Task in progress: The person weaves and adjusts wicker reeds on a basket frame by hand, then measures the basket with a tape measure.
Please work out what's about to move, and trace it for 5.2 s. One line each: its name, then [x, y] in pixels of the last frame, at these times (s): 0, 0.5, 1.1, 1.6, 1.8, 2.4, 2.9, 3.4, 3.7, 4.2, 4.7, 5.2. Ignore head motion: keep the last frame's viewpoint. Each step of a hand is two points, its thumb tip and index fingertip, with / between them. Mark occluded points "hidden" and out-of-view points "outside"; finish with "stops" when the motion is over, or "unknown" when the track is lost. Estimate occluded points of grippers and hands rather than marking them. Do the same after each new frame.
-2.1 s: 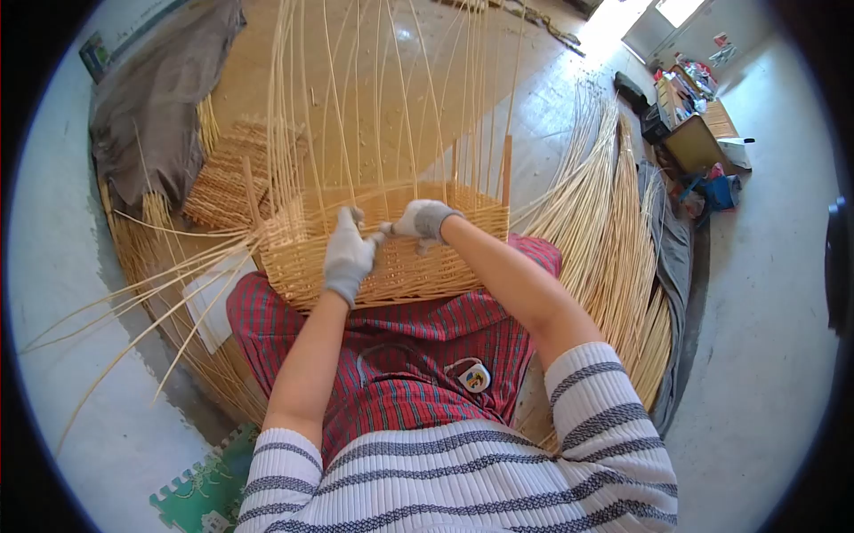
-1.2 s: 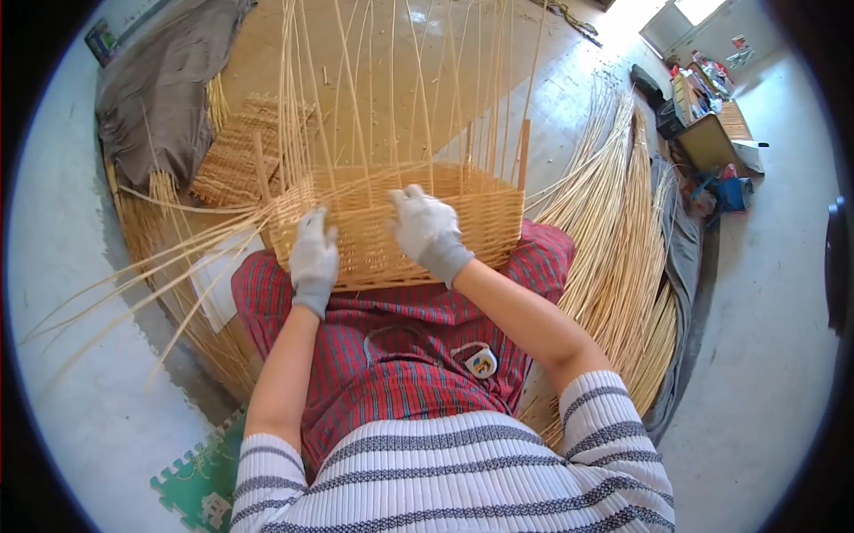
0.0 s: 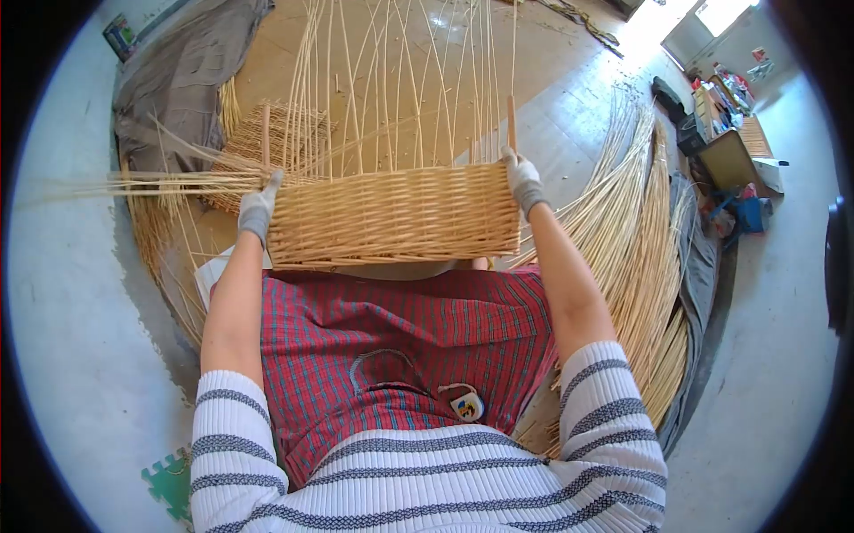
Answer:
partly woven wicker basket: [391, 213] [396, 198] [396, 196] [391, 189] [392, 185] [394, 239] [390, 254] [404, 242] [401, 246] [401, 245] [386, 243] [368, 249]
left hand: [283, 170]/[261, 201] [281, 154]/[260, 185] [272, 168]/[258, 201] [272, 172]/[260, 179] [272, 167]/[263, 174] [260, 237]/[265, 242] [286, 262]/[274, 259] [388, 256]/[384, 219] [384, 258]/[380, 222] [390, 275]/[383, 231] [388, 281]/[381, 244] [262, 269]/[260, 266]
right hand: [503, 147]/[504, 158] [508, 138]/[495, 152] [533, 146]/[501, 151] [534, 232]/[529, 225] [463, 358]/[457, 337] [457, 362]/[456, 341] [472, 243]/[485, 234] [396, 220]/[420, 224] [395, 222]/[424, 225] [447, 135]/[462, 128] [449, 155]/[451, 136] [287, 320]/[281, 305]

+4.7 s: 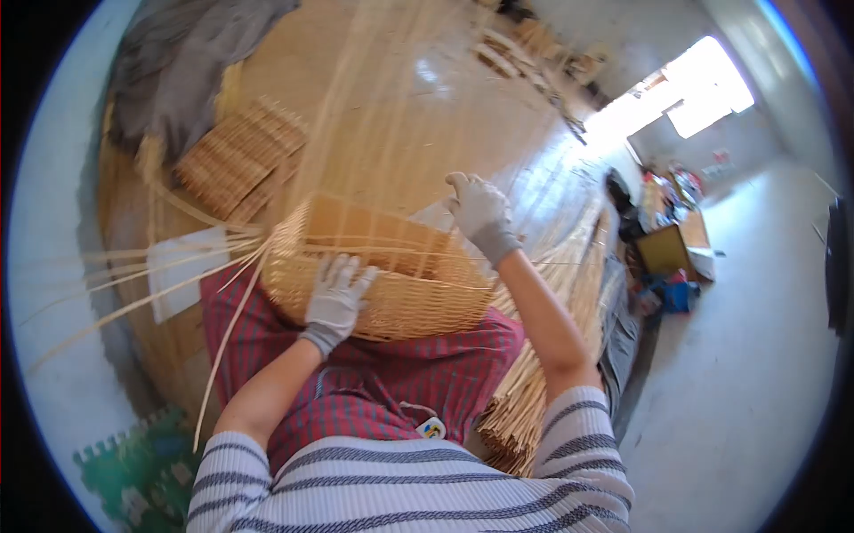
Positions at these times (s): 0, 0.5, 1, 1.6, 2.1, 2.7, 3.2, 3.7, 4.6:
left hand: [366, 305]/[370, 270] [249, 265]/[246, 261] [266, 269]/[278, 231] [288, 260]/[284, 222] [288, 253]/[276, 224] [283, 257]/[260, 227] [348, 263]/[342, 266] [353, 263]/[347, 256] [431, 299]/[452, 278]
right hand: [450, 209]/[454, 193] [277, 321]/[271, 305] [250, 332]/[265, 331] [371, 261]/[374, 247] [316, 181]/[324, 138] [408, 273]/[405, 263] [414, 255]/[420, 240] [436, 287]/[435, 279] [520, 290]/[528, 274]

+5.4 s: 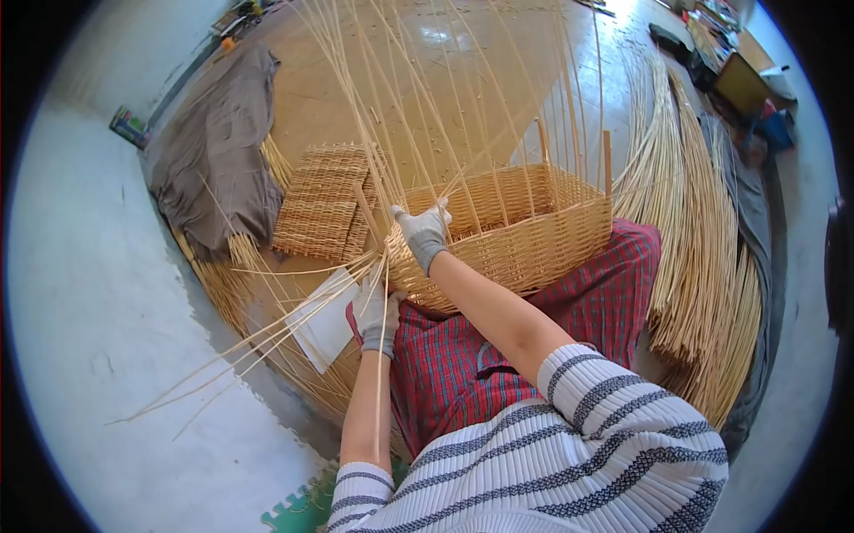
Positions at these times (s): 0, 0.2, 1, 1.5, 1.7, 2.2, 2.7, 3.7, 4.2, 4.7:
partly woven wicker basket: [500, 240] [503, 239] [502, 238] [502, 240] [499, 237] [498, 237] [499, 235] [514, 229] [543, 218] [552, 209]
left hand: [402, 294]/[378, 266] [401, 293]/[379, 265] [402, 294]/[378, 266] [402, 294]/[380, 266] [404, 293]/[382, 265] [447, 287]/[432, 239] [495, 267]/[489, 222] [588, 242]/[586, 196] [606, 210]/[594, 178] [602, 208]/[601, 188]
right hand: [393, 209]/[449, 197] [396, 211]/[448, 193] [386, 199]/[395, 188] [386, 204]/[394, 181] [458, 231]/[452, 224] [430, 173]/[420, 145] [520, 177]/[529, 148] [597, 163]/[597, 130] [620, 205]/[617, 202] [586, 209]/[581, 204]

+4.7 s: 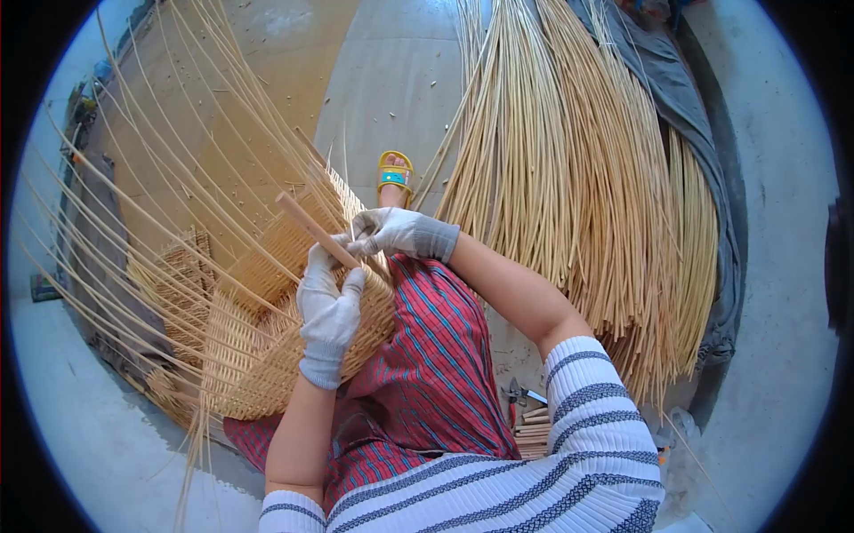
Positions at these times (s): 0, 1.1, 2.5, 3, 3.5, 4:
partly woven wicker basket: [291, 313] [302, 296] [243, 398] [242, 378] [255, 362] [260, 375]
left hand: [358, 272]/[344, 242] [354, 275]/[338, 243] [217, 431]/[220, 428] [228, 409]/[211, 388] [227, 388]/[208, 377] [232, 419]/[222, 414]
right hand: [363, 251]/[361, 238] [333, 204]/[316, 180] [252, 487]/[238, 478] [249, 439]/[243, 434] [218, 382]/[202, 367] [221, 385]/[219, 370]

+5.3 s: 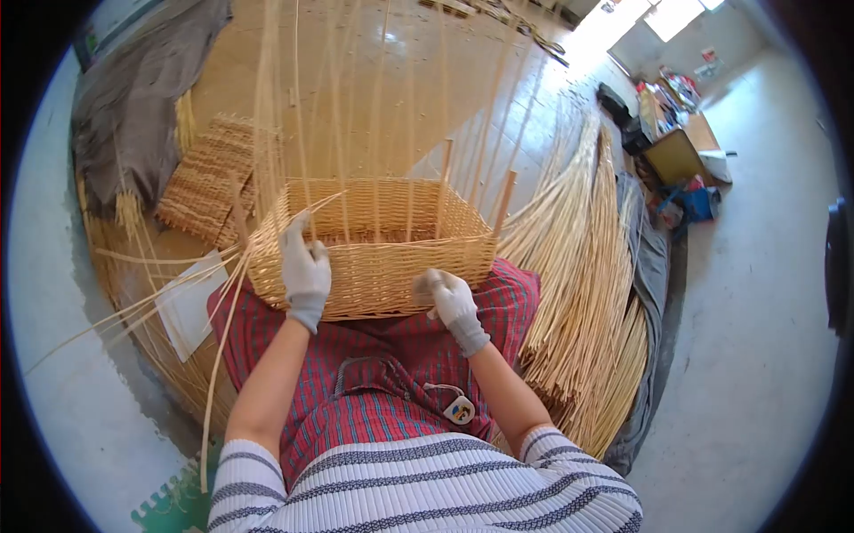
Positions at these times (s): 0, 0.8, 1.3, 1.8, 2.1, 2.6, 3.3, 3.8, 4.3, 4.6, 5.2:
left hand: [337, 244]/[331, 229] [379, 256]/[370, 203] [382, 239]/[370, 238] [428, 261]/[446, 229] [428, 258]/[451, 232] [431, 257]/[452, 234] [260, 272]/[249, 259] [251, 277]/[250, 253] [269, 282]/[252, 257] [268, 280]/[255, 259] [299, 242]/[303, 230]
right hand: [438, 254]/[438, 246] [453, 130]/[432, 127] [410, 194]/[419, 162] [482, 200]/[487, 178] [495, 243]/[490, 226] [495, 261]/[496, 236] [263, 223]/[301, 200] [275, 194]/[332, 195] [247, 201]/[260, 177] [357, 235]/[351, 231] [365, 227]/[359, 218]

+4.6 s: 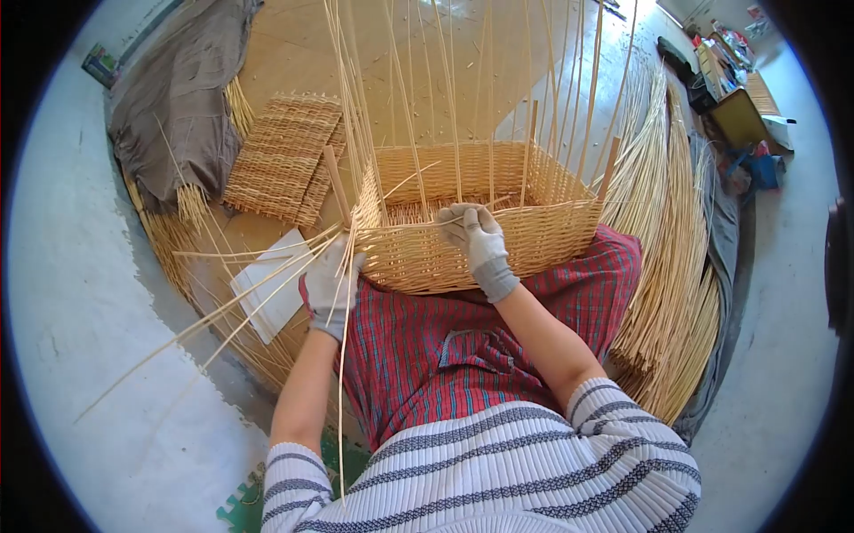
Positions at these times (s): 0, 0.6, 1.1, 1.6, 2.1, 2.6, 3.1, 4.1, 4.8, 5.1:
partly woven wicker basket: [474, 221] [472, 218] [465, 223] [460, 225] [464, 225] [466, 220] [446, 220] [462, 216] [474, 224] [477, 223]
left hand: [371, 260]/[355, 240] [403, 218]/[405, 206] [468, 242]/[472, 198] [455, 241]/[476, 204] [457, 242]/[476, 202] [359, 249]/[350, 242] [343, 257]/[332, 243] [364, 232]/[361, 218] [400, 242]/[383, 207] [394, 241]/[382, 195]
right hand: [466, 208]/[458, 204] [475, 200]/[468, 191] [493, 170]/[493, 158] [497, 195]/[499, 187] [499, 197]/[499, 186] [502, 234]/[504, 205] [326, 311]/[317, 293] [411, 196]/[388, 148] [424, 206]/[430, 207] [423, 213]/[432, 214]

